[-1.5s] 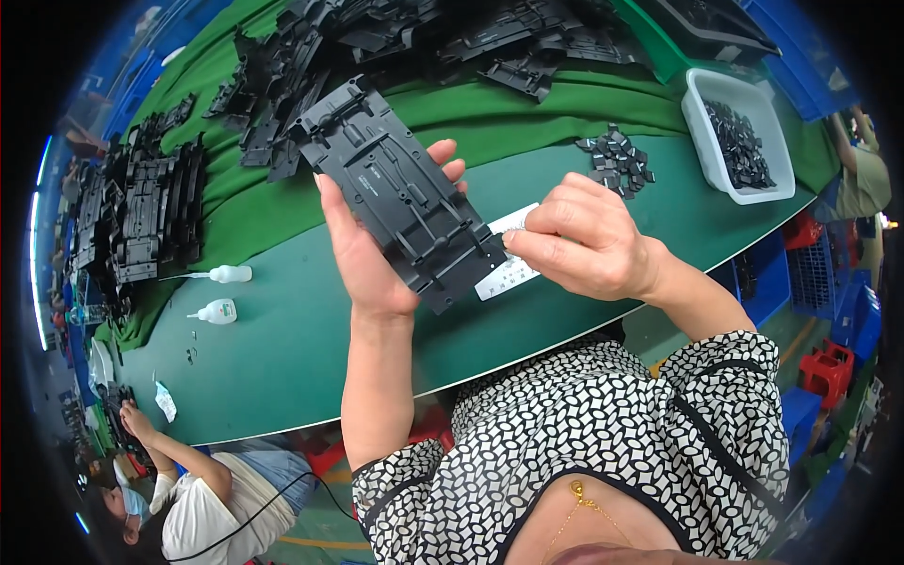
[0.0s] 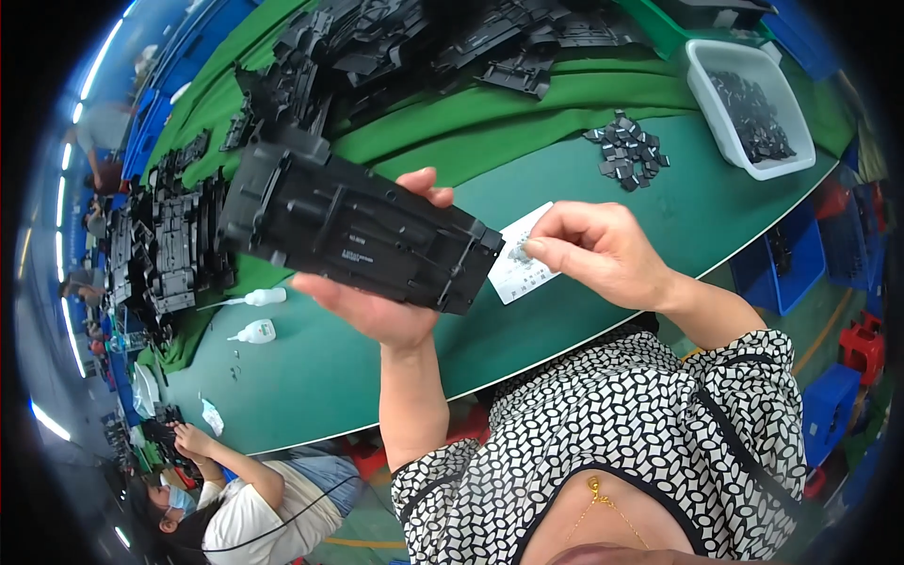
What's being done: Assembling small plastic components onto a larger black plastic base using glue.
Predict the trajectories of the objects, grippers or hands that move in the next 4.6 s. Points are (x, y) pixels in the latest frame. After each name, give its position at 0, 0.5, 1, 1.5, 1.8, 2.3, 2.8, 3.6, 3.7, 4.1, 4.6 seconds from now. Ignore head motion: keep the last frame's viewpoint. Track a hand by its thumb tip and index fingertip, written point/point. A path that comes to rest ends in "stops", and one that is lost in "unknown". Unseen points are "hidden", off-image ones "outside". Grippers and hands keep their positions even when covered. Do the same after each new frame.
large black plastic chassis base: (362, 229) (369, 241) (366, 248) (358, 230) (362, 222) (372, 216) (373, 219) (375, 210) (375, 210) (380, 216) (384, 217)
small black plastic piece: (523, 247) (497, 246) (495, 242) (478, 242) (472, 236) (480, 235) (478, 239) (478, 227) stops
small black plastic piece: hidden hidden hidden hidden hidden (620, 182) (627, 173) (556, 232) (555, 228) (544, 233) (532, 241)
left hand: (279, 305)/(348, 171) (292, 330)/(361, 181) (293, 335)/(368, 187) (274, 284)/(341, 174) (281, 256)/(342, 167) (295, 244)/(355, 160) (295, 245)/(355, 168) (299, 232)/(372, 158) (299, 231)/(375, 158) (305, 225)/(378, 154) (305, 223)/(379, 154)
right hand: (536, 249)/(534, 251) (507, 250)/(510, 264) (505, 248)/(510, 264) (579, 242)/(576, 234) (636, 186)/(640, 177) (628, 192)/(631, 181) (637, 180)/(631, 177) (569, 227)/(563, 226) (568, 225)/(562, 223) (555, 231)/(548, 218) (545, 234)/(544, 228)

